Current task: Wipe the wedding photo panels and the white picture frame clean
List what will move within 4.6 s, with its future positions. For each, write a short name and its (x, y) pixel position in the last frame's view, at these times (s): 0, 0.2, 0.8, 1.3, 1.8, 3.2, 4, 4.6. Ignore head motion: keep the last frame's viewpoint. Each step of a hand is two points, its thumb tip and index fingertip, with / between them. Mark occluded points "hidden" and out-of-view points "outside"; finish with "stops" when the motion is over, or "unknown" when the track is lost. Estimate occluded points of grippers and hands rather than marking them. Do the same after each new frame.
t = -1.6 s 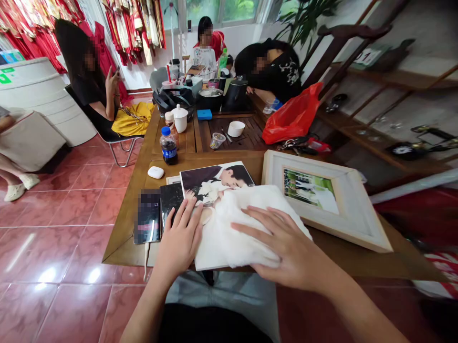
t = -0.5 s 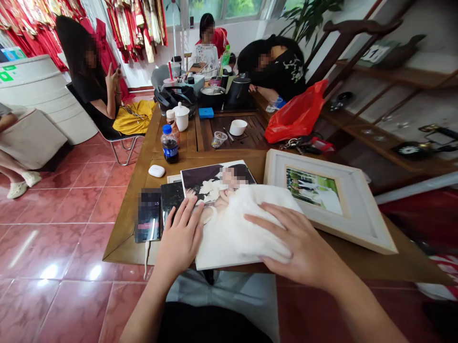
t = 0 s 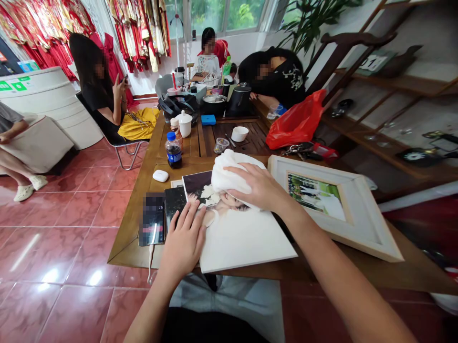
white cloth: (233, 174) (244, 194) (240, 214) (229, 185) (260, 240) (261, 221) (249, 200) (244, 188)
right hand: (228, 189)/(224, 169) (238, 210)/(231, 187) (237, 244)/(221, 216) (219, 205)/(213, 183) (258, 278)/(234, 244) (252, 248)/(242, 220) (238, 220)/(233, 195) (233, 205)/(231, 183)

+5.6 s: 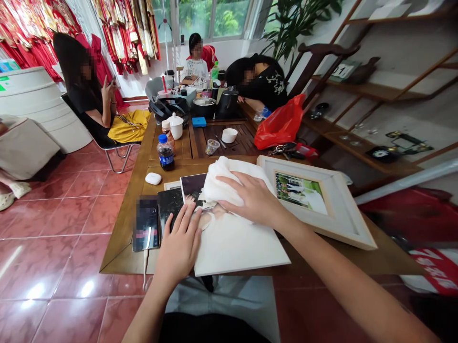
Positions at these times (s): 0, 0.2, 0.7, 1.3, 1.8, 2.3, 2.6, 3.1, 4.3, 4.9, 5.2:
white cloth: (229, 183) (240, 199) (255, 239) (223, 185) (232, 209) (238, 216) (230, 184) (263, 231) (258, 234) (235, 205) (239, 222)
right hand: (220, 200)/(217, 178) (235, 223)/(228, 198) (251, 274)/(231, 241) (215, 205)/(209, 181) (231, 240)/(216, 213) (237, 246)/(221, 218) (223, 201)/(218, 179) (264, 262)/(247, 233) (261, 267)/(244, 236) (227, 232)/(215, 208) (239, 256)/(220, 229)

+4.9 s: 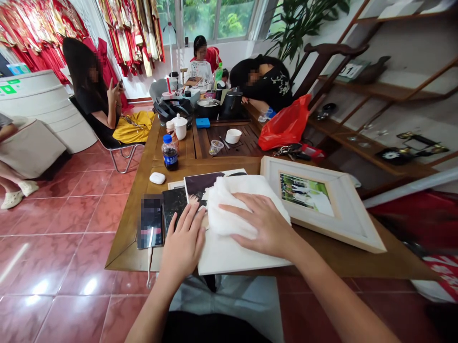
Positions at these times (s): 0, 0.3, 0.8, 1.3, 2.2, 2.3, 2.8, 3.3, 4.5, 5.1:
white cloth: (238, 205) (243, 222) (233, 201) (238, 200) (250, 206) (246, 196) (255, 215) (241, 199) (242, 195) (405, 175)
left hand: (201, 229)/(205, 209) (202, 230)/(206, 209) (201, 229)/(204, 209) (202, 230)/(207, 210) (201, 230)/(206, 210) (201, 230)/(206, 211) (202, 229)/(205, 210) (202, 230)/(206, 210) (203, 230)/(206, 212) (233, 256)/(231, 230)
right hand: (231, 232)/(219, 207) (242, 256)/(223, 229) (229, 224)/(219, 202) (234, 222)/(225, 200) (246, 228)/(237, 205) (240, 215)/(233, 194) (252, 240)/(243, 214) (235, 220)/(228, 197) (237, 217)/(229, 191) (352, 191)/(424, 160)

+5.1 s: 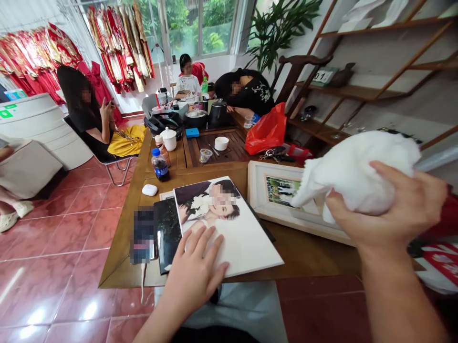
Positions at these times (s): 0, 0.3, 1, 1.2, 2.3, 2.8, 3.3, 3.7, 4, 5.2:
white cloth: (361, 175) (293, 187) (300, 198) stops
white wedding photo panel with yellow stand: (223, 225) (223, 226) (223, 225) (222, 226) (224, 202) (208, 214) (219, 222) (216, 222) stops
left hand: (226, 264)/(223, 237) (240, 275)/(242, 237) (236, 270)/(242, 239) (235, 265)/(241, 240) (191, 253)/(196, 231) (156, 225)/(163, 218) (173, 220)/(173, 218) (173, 222)/(173, 229) (173, 222)/(172, 220) (171, 221)/(169, 226)
right hand: (328, 191)/(377, 161) (289, 200)/(289, 181) (215, 179)/(209, 176) (209, 180)/(210, 185) (253, 124)/(255, 145) (253, 185)/(241, 189) (247, 200)/(249, 201) (243, 203)/(245, 202) (243, 203)/(245, 201) (241, 203)/(240, 204)

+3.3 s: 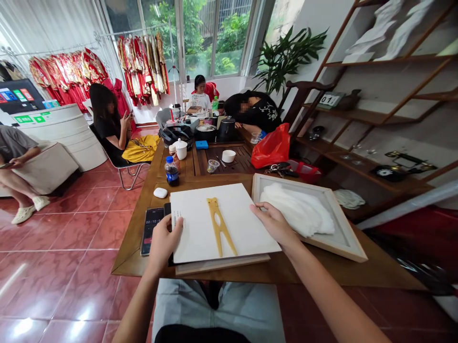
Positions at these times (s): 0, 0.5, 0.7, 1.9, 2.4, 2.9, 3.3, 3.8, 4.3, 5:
white cloth: (297, 210) (297, 210) (297, 210) (297, 210) (297, 210) (284, 200) (290, 195) (243, 223) (229, 198) (239, 215)
left hand: (182, 217)/(181, 216) (181, 219)/(180, 226) (181, 219)/(180, 218) (179, 219)/(177, 223) (178, 218)/(177, 224) (203, 232)/(204, 216) (207, 235)/(207, 217) stops
right hand: (248, 204)/(251, 207) (245, 208)/(248, 208) (245, 208)/(248, 208) (243, 208)/(243, 210) (242, 208)/(240, 209) (266, 208)/(277, 188) (286, 202)/(285, 187) (249, 248)/(226, 223) (228, 219)/(215, 199) (242, 234)/(226, 212)

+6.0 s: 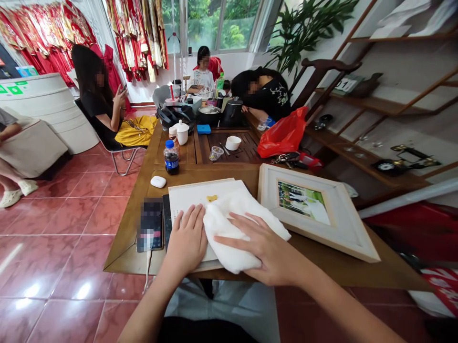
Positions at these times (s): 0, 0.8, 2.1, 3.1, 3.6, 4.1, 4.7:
white cloth: (240, 228) (235, 190) (234, 187) (242, 212) (227, 191) (244, 231) (240, 191)
right hand: (241, 264)/(215, 238) (227, 207)/(216, 190) (228, 203)/(219, 187) (228, 233)/(216, 211) (215, 208)/(203, 191) (246, 269)/(218, 243) (231, 207)/(221, 190)

